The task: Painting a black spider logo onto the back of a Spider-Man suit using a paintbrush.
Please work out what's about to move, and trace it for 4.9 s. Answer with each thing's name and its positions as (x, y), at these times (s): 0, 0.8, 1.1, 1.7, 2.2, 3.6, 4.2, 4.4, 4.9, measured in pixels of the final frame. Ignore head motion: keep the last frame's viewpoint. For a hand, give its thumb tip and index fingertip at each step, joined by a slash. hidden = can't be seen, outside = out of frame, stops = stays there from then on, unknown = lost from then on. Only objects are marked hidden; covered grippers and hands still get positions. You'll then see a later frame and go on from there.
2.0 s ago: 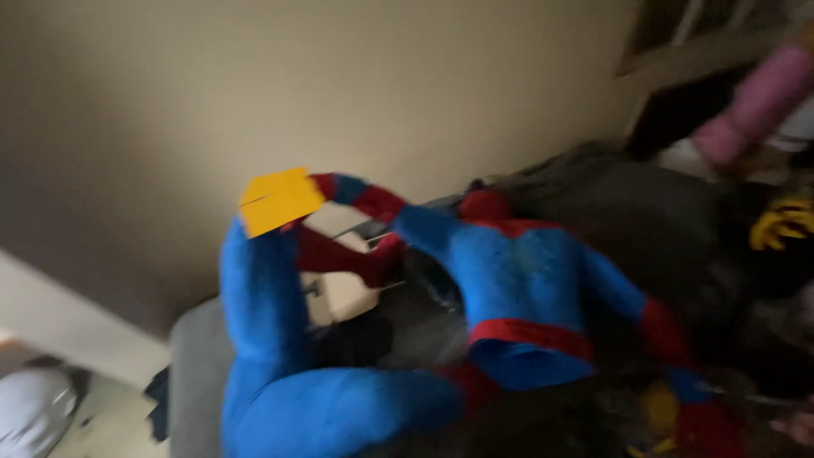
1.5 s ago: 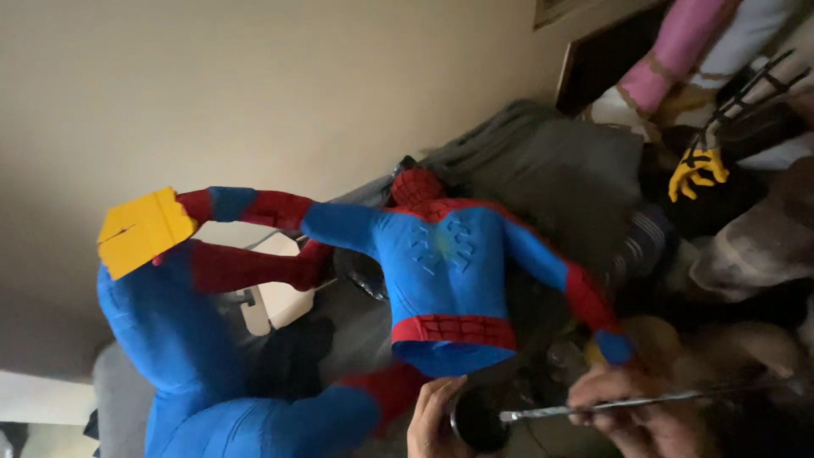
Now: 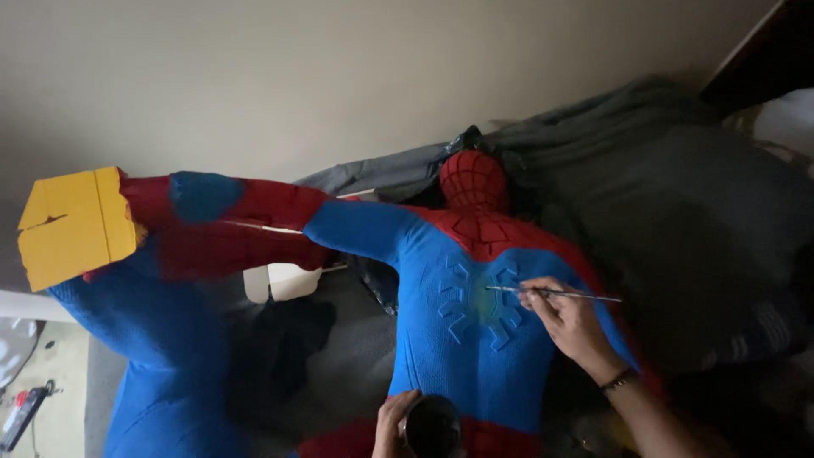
small jar of black paint: (432, 427) (428, 435) (430, 389) (438, 383) (449, 370) (454, 359) (446, 359) stops
thin paintbrush: (553, 293) (516, 292) (513, 298) (527, 283) (580, 309) (528, 287) stops
left hand: (422, 424)/(409, 394) (427, 435)/(406, 399) (450, 411)/(414, 361) (458, 405)/(421, 355) (468, 389)/(436, 341) (473, 380)/(439, 334) (465, 379)/(431, 333) stops
right hand: (532, 293)/(524, 287) (506, 295)/(503, 289) (507, 300)/(503, 301) (506, 288)/(504, 290) (546, 316)/(538, 317) (510, 284)/(509, 283) (512, 286)/(510, 284) (514, 289)/(510, 293) (510, 287)/(507, 290)

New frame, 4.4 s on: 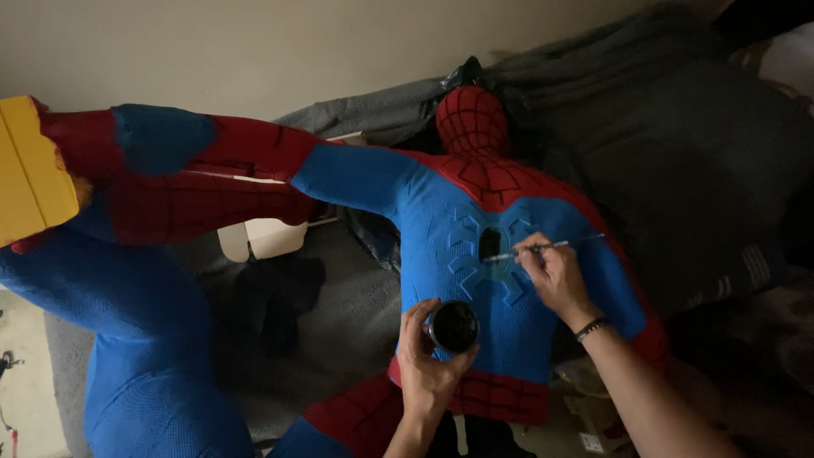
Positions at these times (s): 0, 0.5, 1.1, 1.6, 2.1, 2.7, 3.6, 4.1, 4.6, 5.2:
small jar of black paint: (452, 327) (449, 328) (453, 328) (465, 324) (482, 325) (464, 331) (468, 321) (469, 312) stops
thin paintbrush: (542, 248) (537, 249) (535, 240) (597, 281) (554, 322) (563, 248) (550, 263) (548, 256) (550, 249) (551, 246)
left hand: (473, 347)/(435, 300) (472, 348)/(432, 301) (473, 349)/(434, 301) (483, 343)/(451, 297) (495, 340)/(469, 295) (482, 349)/(450, 302) (485, 338)/(454, 292) (490, 331)/(455, 285) (487, 331)/(453, 288) (484, 334)/(449, 288)
right hand: (522, 248)/(517, 251) (518, 246)/(514, 248) (526, 243)/(521, 243) (562, 287)/(549, 292) (521, 327)/(517, 325) (543, 244)/(539, 242) (534, 259)/(532, 260) (530, 254)/(526, 252) (532, 246)/(531, 244) (532, 244)/(529, 242)

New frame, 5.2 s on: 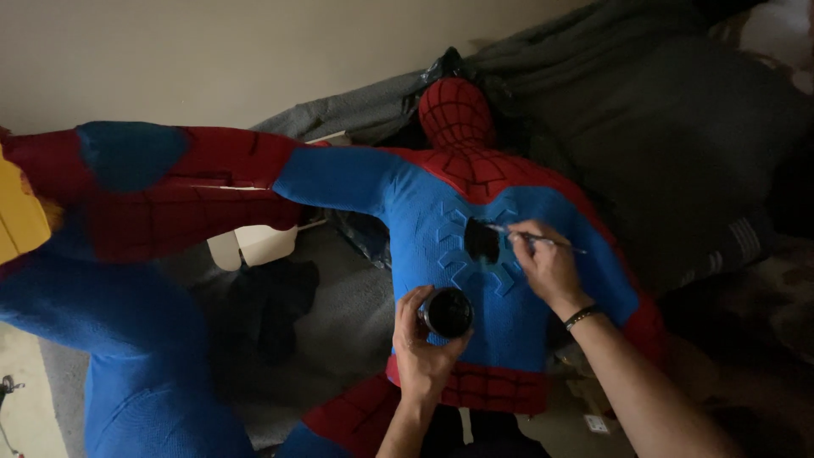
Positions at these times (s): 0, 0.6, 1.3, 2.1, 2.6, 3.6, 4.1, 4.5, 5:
small jar of black paint: (446, 313) (446, 314) (448, 314) (463, 316) (451, 320) (432, 343) (430, 341) (429, 344) (424, 346)
thin paintbrush: (533, 238) (528, 235) (537, 229) (537, 320) (584, 276) (524, 264) (528, 263) (530, 271) (523, 285)
left hand: (468, 331)/(430, 288) (467, 332)/(431, 288) (468, 333)/(432, 289) (477, 335)/(450, 287) (472, 337)/(437, 295) (453, 359)/(413, 315) (453, 360)/(413, 313) (451, 359)/(411, 314) (447, 361)/(405, 316)
right hand: (513, 237)/(511, 235) (510, 232)/(508, 232) (516, 228)/(513, 227) (503, 324)/(501, 323) (548, 277)/(538, 283) (503, 263)/(498, 259) (501, 262)/(499, 260) (505, 269)/(503, 272) (500, 279)/(497, 277)

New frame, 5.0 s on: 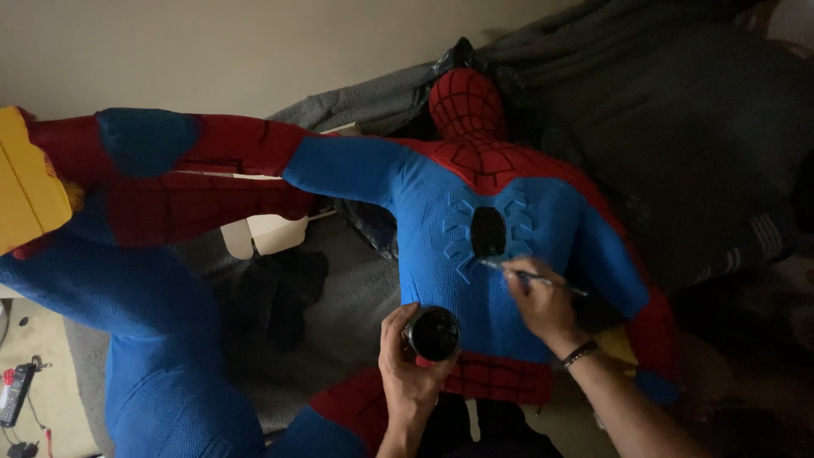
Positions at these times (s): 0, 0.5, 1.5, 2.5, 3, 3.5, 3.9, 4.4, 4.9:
thin paintbrush: (532, 277) (530, 279) (520, 286) (525, 290) (523, 294) (524, 293) (543, 273) (535, 276) (537, 278)
right hand: (509, 272)/(506, 270) (506, 275)/(503, 272) (501, 282)/(497, 278) (505, 287)/(502, 285) (504, 290)/(500, 286) (506, 288)/(502, 286) (515, 271)/(511, 267) (517, 271)/(513, 267) (514, 276)/(509, 273)

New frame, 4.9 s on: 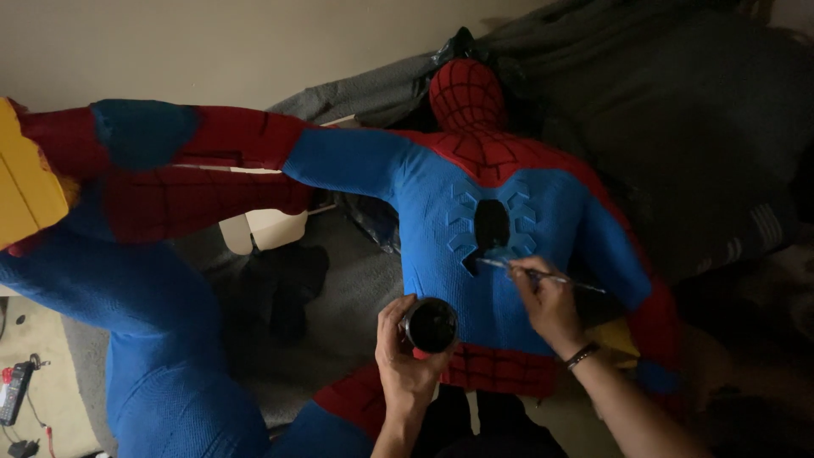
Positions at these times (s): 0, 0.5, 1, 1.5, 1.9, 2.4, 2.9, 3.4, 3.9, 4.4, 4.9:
small jar of black paint: (430, 326) (430, 326) (429, 326) (430, 325) (431, 325) (431, 326) (451, 325) (479, 321) (457, 328) (438, 334) (441, 332)
thin paintbrush: (539, 274) (545, 270) (539, 267) (538, 272) (540, 273) (550, 267) (606, 277) (567, 335) (589, 271) (556, 268) (548, 270)
left hand: (455, 340)/(411, 296) (452, 341)/(411, 295) (452, 342)/(411, 296) (453, 340)/(411, 296) (454, 340)/(410, 296) (453, 341)/(412, 296) (464, 341)/(432, 296) (490, 342)/(465, 290) (473, 346)/(440, 300) (461, 350)/(420, 305) (463, 346)/(422, 303)
right hand: (516, 272)/(511, 268) (519, 267)/(514, 262) (515, 265)/(511, 261) (513, 268)/(511, 262) (516, 266)/(511, 264) (528, 261)/(524, 260) (560, 274)/(549, 274) (524, 333)/(519, 325) (559, 272)/(554, 268) (537, 271)/(536, 267) (538, 273)/(536, 268)

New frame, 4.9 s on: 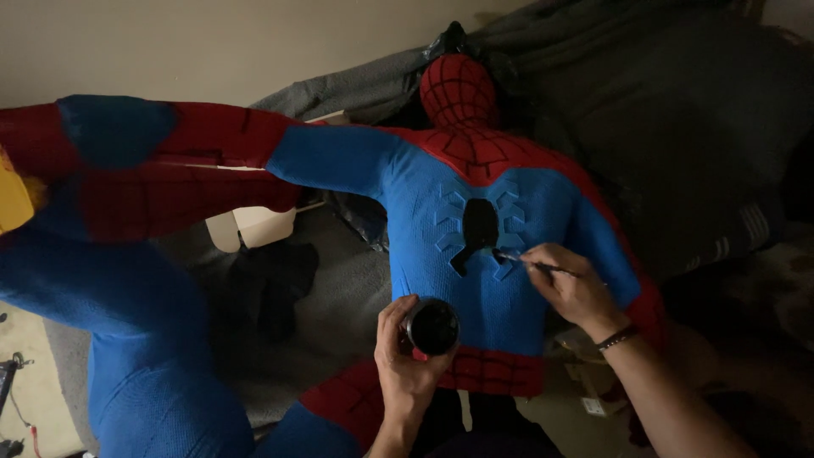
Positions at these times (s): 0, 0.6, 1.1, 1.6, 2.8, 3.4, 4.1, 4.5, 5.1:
thin paintbrush: (539, 265) (556, 279) (560, 276) (558, 281) (560, 280) (560, 277) (560, 278) (553, 275) (545, 275)
right hand: (529, 268)/(527, 263) (536, 277)/(535, 272) (542, 276)/(537, 272) (539, 279)/(534, 278) (542, 278)/(538, 276) (544, 276)/(541, 273) (542, 274)/(538, 270) (537, 272)/(534, 267) (529, 273)/(527, 266)

